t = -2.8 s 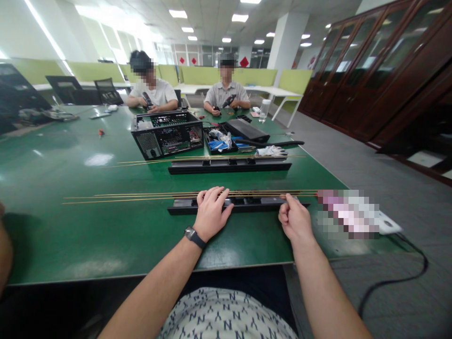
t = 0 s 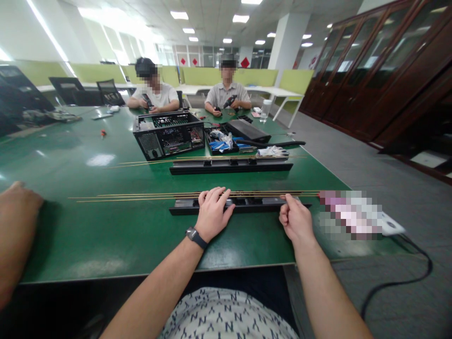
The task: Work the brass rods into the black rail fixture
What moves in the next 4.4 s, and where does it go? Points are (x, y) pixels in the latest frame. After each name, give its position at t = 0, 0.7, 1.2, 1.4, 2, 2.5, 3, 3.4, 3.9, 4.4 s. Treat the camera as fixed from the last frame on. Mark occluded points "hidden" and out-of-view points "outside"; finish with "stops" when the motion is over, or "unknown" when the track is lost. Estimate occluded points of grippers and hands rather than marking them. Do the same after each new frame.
long thin brass rod: (188, 199) (192, 199) (195, 198) (197, 199) (200, 199) (201, 199) (201, 198) stops

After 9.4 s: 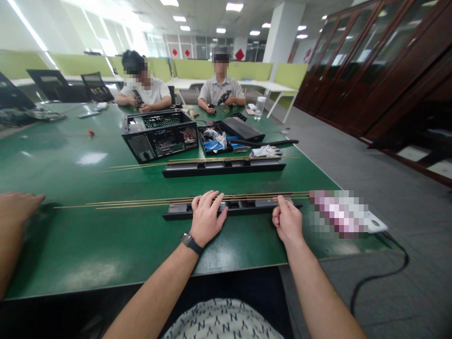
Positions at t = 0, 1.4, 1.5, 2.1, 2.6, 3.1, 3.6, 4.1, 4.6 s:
long thin brass rod: (208, 202) (215, 202) (217, 201) (220, 201) (221, 201) (222, 201) (225, 201) (227, 200) (230, 200)

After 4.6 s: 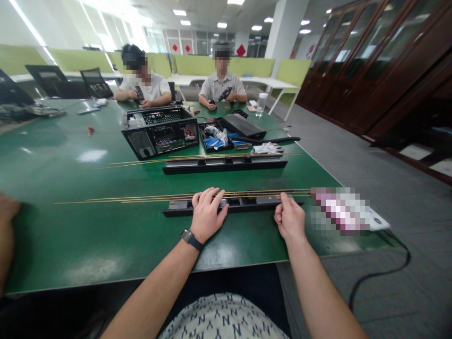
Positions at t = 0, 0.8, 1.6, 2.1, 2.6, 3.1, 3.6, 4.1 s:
long thin brass rod: (230, 197) (235, 197) (240, 196) (244, 196) (247, 196) (246, 196) (248, 196) (252, 195)

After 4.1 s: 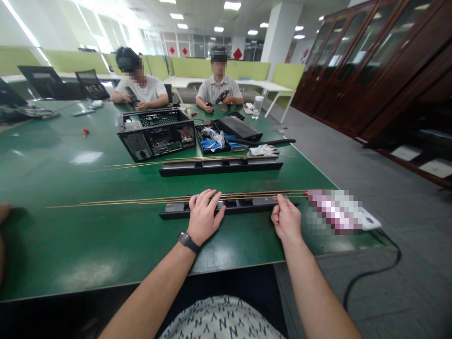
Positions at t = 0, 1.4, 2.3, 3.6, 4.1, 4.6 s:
long thin brass rod: (248, 197) (255, 197) (259, 196) (265, 197) (269, 196) (271, 196)

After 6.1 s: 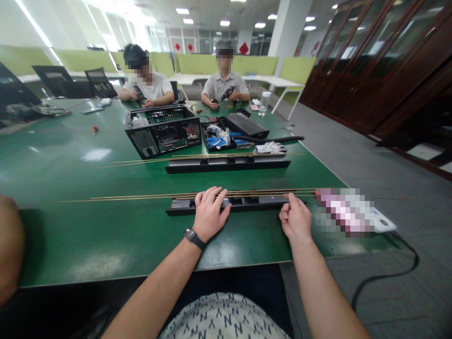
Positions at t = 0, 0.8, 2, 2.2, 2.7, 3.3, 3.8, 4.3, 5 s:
long thin brass rod: (289, 194) (292, 194) (298, 194) (299, 194) (303, 194) (305, 194) (307, 194) (311, 194) (314, 194)

